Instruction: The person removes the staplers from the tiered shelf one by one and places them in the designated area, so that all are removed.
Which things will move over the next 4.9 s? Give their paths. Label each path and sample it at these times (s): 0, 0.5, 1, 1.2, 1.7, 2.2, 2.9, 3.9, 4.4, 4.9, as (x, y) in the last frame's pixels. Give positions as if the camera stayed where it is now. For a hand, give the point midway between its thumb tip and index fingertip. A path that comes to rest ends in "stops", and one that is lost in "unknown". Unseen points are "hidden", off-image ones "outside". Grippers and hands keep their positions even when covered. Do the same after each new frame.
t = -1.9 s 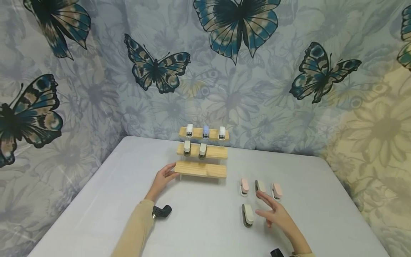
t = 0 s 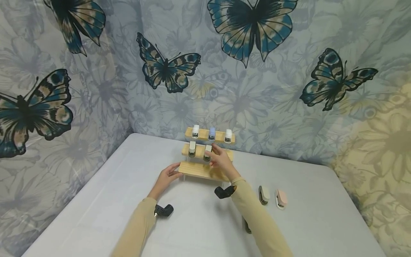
cream and olive stapler: (207, 152) (208, 152) (208, 153) (207, 154) (213, 157) (224, 164) (254, 192) (271, 222) stops
right hand: (215, 147) (214, 148) (213, 150) (213, 151) (217, 154) (230, 161) (260, 189) (278, 218) (276, 220) (276, 221)

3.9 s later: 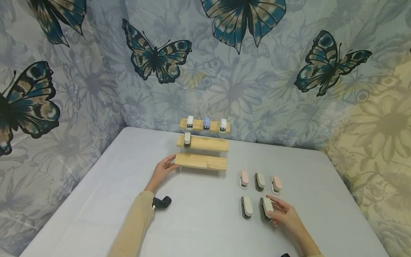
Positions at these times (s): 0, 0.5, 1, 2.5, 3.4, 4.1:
right hand: (273, 204) (271, 206) (271, 207) (276, 187) (228, 146) (206, 139)

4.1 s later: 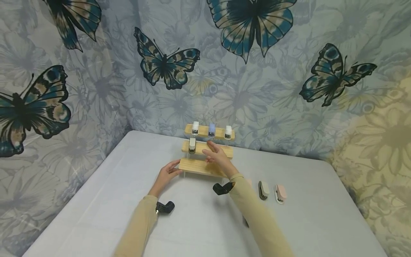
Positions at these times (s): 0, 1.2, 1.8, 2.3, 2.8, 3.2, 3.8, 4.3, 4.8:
cream and olive stapler: (192, 145) (192, 144) (193, 146) (199, 151) (222, 164) (241, 174) (271, 189) (286, 209) (289, 220)
right hand: (211, 145) (198, 141) (198, 143) (203, 149) (225, 161) (246, 170) (277, 187) (292, 206) (295, 216)

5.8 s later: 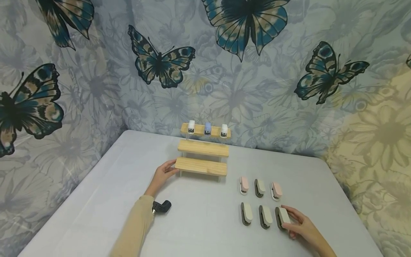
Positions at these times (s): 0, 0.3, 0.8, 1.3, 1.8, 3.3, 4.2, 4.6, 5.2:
white stapler: (224, 131) (224, 131) (224, 131) (224, 131) (224, 131) (224, 131) (228, 137) (230, 143) (238, 155)
right hand: (288, 215) (288, 214) (302, 202) (281, 168) (251, 138) (229, 130) (232, 136) (235, 142) (242, 155)

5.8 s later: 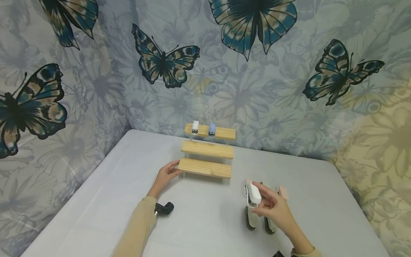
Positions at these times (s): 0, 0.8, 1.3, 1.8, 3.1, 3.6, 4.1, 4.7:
white stapler: (254, 195) (258, 242) (258, 248) stops
right hand: (259, 197) (264, 245) (264, 252) (262, 253) (261, 253) (270, 208) (252, 162) (229, 133)

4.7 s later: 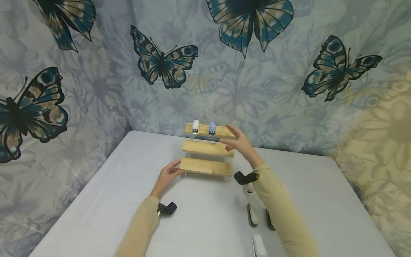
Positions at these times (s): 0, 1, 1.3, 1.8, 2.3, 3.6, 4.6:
light blue stapler: (212, 128) (212, 126) (212, 127) (214, 129) (215, 131) (226, 148) (254, 182)
right hand: (228, 132) (215, 124) (215, 125) (218, 127) (218, 129) (231, 145) (260, 181)

